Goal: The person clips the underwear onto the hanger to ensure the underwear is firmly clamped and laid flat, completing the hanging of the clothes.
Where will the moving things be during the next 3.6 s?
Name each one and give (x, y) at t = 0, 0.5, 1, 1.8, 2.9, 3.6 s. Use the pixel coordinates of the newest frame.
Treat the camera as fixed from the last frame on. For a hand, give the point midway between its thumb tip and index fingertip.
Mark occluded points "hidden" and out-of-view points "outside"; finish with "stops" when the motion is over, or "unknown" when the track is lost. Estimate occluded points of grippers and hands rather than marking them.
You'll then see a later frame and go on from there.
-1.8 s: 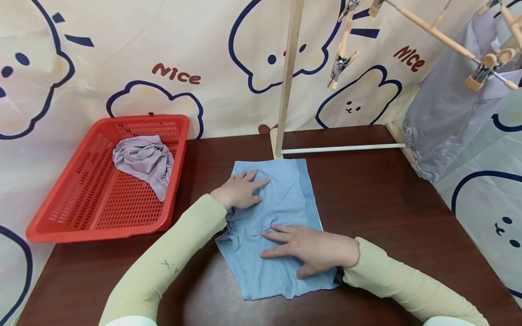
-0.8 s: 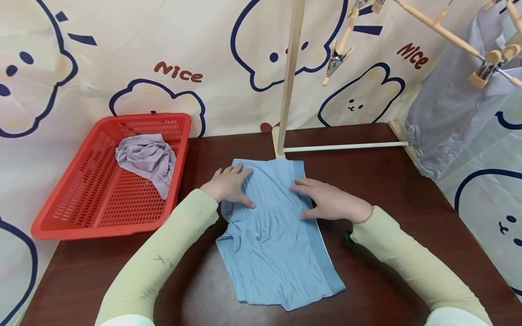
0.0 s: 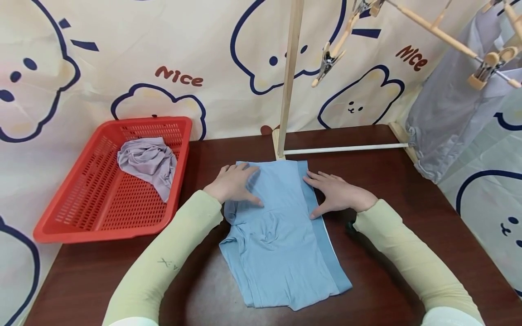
left hand: (255, 184) (267, 154) (277, 121) (282, 105) stops
right hand: (302, 196) (302, 190) (304, 189) (315, 161) outside (442, 13)

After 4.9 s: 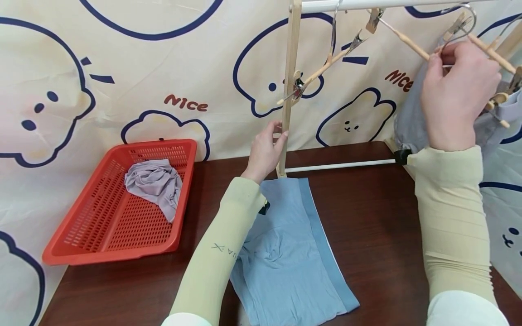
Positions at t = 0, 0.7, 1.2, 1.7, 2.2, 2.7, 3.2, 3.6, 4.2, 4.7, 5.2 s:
wooden clip hanger: hidden (403, 106) (377, 126) (361, 135) (352, 149) (338, 175) (328, 200) (329, 218) (329, 227) stops

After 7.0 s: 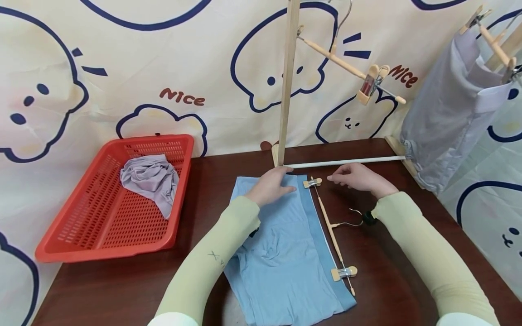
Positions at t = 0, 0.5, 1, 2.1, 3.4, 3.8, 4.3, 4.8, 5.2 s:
left hand: (289, 179) (295, 180) (295, 181) (292, 181) (294, 174) (288, 173) (263, 176) (256, 171) (257, 173)
right hand: (326, 179) (316, 182) (312, 178) (314, 178) (306, 175) (307, 174) stops

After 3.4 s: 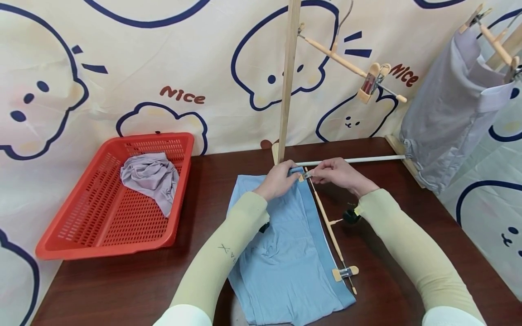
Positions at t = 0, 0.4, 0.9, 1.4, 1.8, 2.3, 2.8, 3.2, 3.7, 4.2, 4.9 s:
wooden clip hanger: (329, 224) (329, 221) (331, 218) (327, 215) stops
left hand: (294, 172) (288, 172) (263, 174) (256, 169) (257, 172) (268, 179) (287, 205) (302, 237) (317, 263) (330, 290) (332, 279)
right hand: (306, 174) (307, 172) (311, 172) (307, 172) (310, 171) (318, 174) (327, 184) (337, 202) (346, 231) (350, 249) (348, 250)

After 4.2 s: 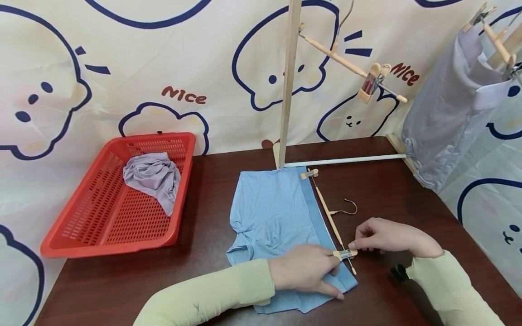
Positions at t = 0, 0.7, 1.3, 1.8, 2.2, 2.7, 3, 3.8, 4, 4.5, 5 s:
left hand: (331, 288) (334, 278) (333, 280) (334, 267) (330, 278) (329, 274) (329, 274) (334, 269) (333, 269) (338, 274) (343, 278)
right hand: (351, 247) (350, 248) (356, 252) (362, 255) (360, 250) (359, 244) (358, 242) (348, 241) (342, 237) (328, 220) (328, 212)

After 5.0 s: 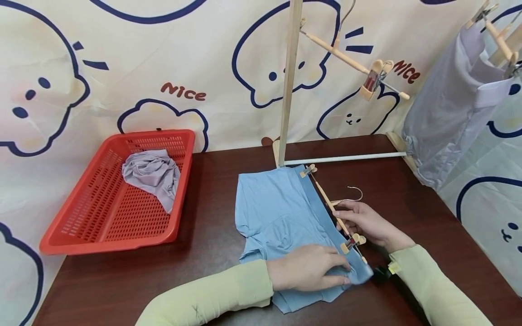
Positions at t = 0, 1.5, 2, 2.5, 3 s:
light blue boxer briefs: (290, 232) (305, 231) (317, 223) (338, 204) (357, 180)
wooden clip hanger: (330, 205) (336, 200) (343, 185) (362, 164) (379, 137)
left hand: (342, 276) (283, 111) stops
right hand: (327, 210) (332, 201) (343, 185) (361, 163) (379, 137)

